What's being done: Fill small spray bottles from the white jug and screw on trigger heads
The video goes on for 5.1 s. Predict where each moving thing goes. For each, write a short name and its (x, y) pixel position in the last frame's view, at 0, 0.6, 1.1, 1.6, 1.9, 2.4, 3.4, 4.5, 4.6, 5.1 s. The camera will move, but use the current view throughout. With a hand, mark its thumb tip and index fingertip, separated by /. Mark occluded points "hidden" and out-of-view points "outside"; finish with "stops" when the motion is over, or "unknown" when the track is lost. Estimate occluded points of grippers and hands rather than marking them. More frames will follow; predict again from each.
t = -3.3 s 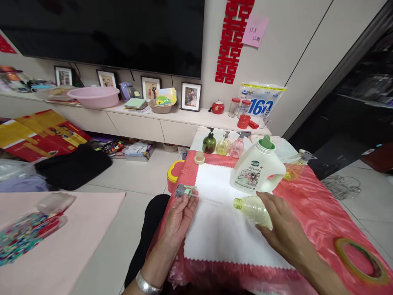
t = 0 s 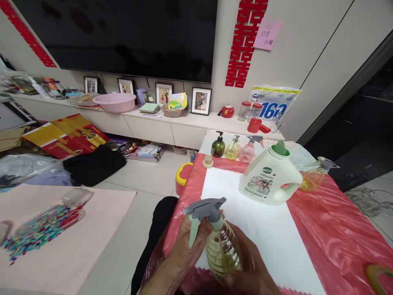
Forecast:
ribbed yellow spray bottle: (223, 250) (220, 248) (219, 248) (214, 246) (220, 238) (218, 225) (222, 163) (221, 165) (221, 168) (221, 165)
grey trigger spray head: (206, 210) (209, 202) (211, 206) (209, 203) (205, 203) (210, 194) (229, 144) (228, 147) (229, 149) (229, 144)
left hand: (211, 221)/(212, 204) (211, 215)/(215, 206) (211, 219)/(221, 215) (211, 219)/(209, 213) (215, 223)/(211, 210) (209, 215)/(209, 196) (207, 222)/(209, 211) stops
right hand: (229, 279)/(215, 222) (225, 270)/(218, 221) (224, 275)/(214, 220) (217, 271)/(211, 215) (213, 258)/(216, 213) (214, 239)/(220, 203) (218, 164)/(226, 155) (216, 170)/(228, 156) (216, 172)/(227, 159) (222, 187)/(234, 174)

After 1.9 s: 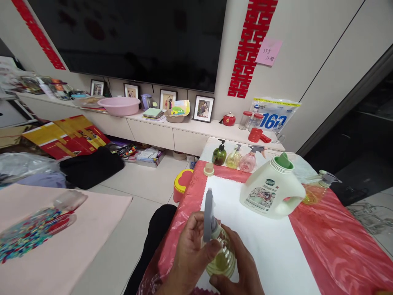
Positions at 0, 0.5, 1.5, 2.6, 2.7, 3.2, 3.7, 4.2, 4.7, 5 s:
ribbed yellow spray bottle: (222, 254) (220, 239) (223, 171) (222, 174) (222, 177) (223, 173) (225, 170) (223, 166) (223, 168) (224, 176)
grey trigger spray head: (209, 216) (213, 205) (231, 153) (230, 155) (231, 158) (231, 153) (227, 155) (227, 154) (226, 151) (230, 153)
left hand: (219, 238)/(213, 223) (211, 228)/(211, 207) (207, 235)/(209, 223) stops
right hand: (215, 277)/(218, 226) (215, 255)/(221, 215) (219, 173)/(227, 164) (217, 179)/(229, 165) (218, 181)/(229, 168) (223, 197)/(235, 184) (223, 172)/(230, 168) (221, 164)/(226, 164) (218, 168)/(229, 163) (218, 177)/(232, 167)

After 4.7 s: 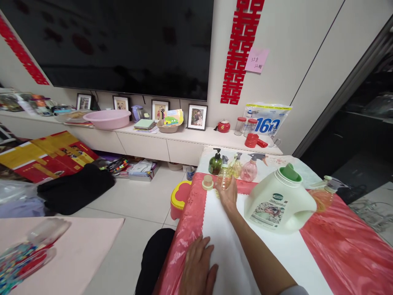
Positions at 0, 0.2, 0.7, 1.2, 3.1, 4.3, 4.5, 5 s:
ribbed yellow spray bottle: (223, 180) (225, 190) (229, 202) stops
grey trigger spray head: (225, 161) (229, 164) (236, 180) stops
ribbed yellow spray bottle: (322, 198) (322, 198) (322, 198) (322, 198) (338, 217) outside outside outside
grey trigger spray head: (335, 184) (335, 184) (335, 184) (335, 184) (371, 207) outside outside outside
left hand: (211, 262)/(213, 248) (211, 263)/(213, 248) (211, 263)/(214, 249) (211, 263)/(214, 249) (209, 262)/(213, 250) outside outside/(258, 285) outside
right hand: (218, 181)/(229, 174) (219, 192)/(233, 178) (223, 207)/(235, 189) (224, 208)/(240, 189) (330, 210)/(340, 212) unknown

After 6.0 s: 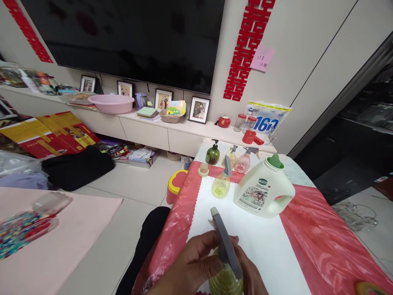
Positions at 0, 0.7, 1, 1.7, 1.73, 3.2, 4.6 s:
ribbed yellow spray bottle: (225, 276) (222, 265) (225, 260) (304, 178) (303, 176) (308, 150) (247, 251)
grey trigger spray head: (225, 242) (221, 228) (202, 204) (192, 212) (192, 212) (194, 211) (185, 205)
left hand: (227, 264)/(234, 242) (224, 244)/(227, 228) (215, 222)/(207, 206) (198, 220)/(196, 210) (198, 220)/(196, 210) (198, 220)/(198, 212) (190, 211)/(187, 203)
right hand: (223, 281)/(221, 241) (216, 281)/(219, 235) (217, 275)/(231, 235) (299, 186)/(311, 163) (300, 183)/(310, 162) (313, 155)/(292, 147) (250, 267)/(245, 230)

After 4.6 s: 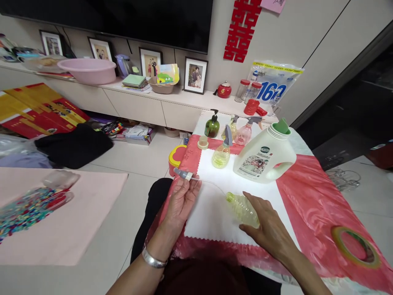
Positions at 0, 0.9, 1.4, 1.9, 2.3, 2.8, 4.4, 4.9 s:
ribbed yellow spray bottle: (244, 210) (227, 211) (224, 214) (222, 220) (222, 221) (221, 227) (248, 113) (237, 133)
grey trigger spray head: (185, 175) (205, 183) (203, 178) (209, 179) (204, 186) (203, 189) (284, 74) (246, 117)
left hand: (190, 180)/(187, 173) (211, 193)/(212, 184) (212, 191)/(211, 182) (214, 193)/(212, 184) (215, 196)/(213, 187) (212, 200)/(217, 193) (206, 203)/(209, 190) (203, 201)/(209, 191)
right hand: (246, 222)/(243, 194) (222, 221)/(228, 192) (218, 225)/(223, 194) (223, 228)/(220, 194) (224, 230)/(219, 198) (233, 240)/(215, 207) (294, 70)/(288, 97) (244, 122)/(246, 119)

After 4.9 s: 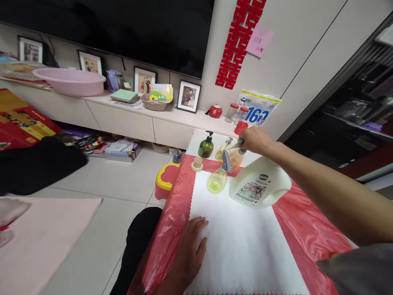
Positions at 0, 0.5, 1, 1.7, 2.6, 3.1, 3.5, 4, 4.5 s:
ribbed yellow spray bottle: (217, 181) (217, 181) (217, 181) (219, 181) (213, 161) stops
grey trigger spray head: (226, 161) (226, 161) (226, 161) (227, 162) (217, 146) stops
ribbed yellow spray bottle: (235, 157) (235, 161) (235, 165) stops
grey trigger spray head: (243, 142) (241, 146) (239, 150) hidden hidden hidden hidden (242, 152) (242, 152)

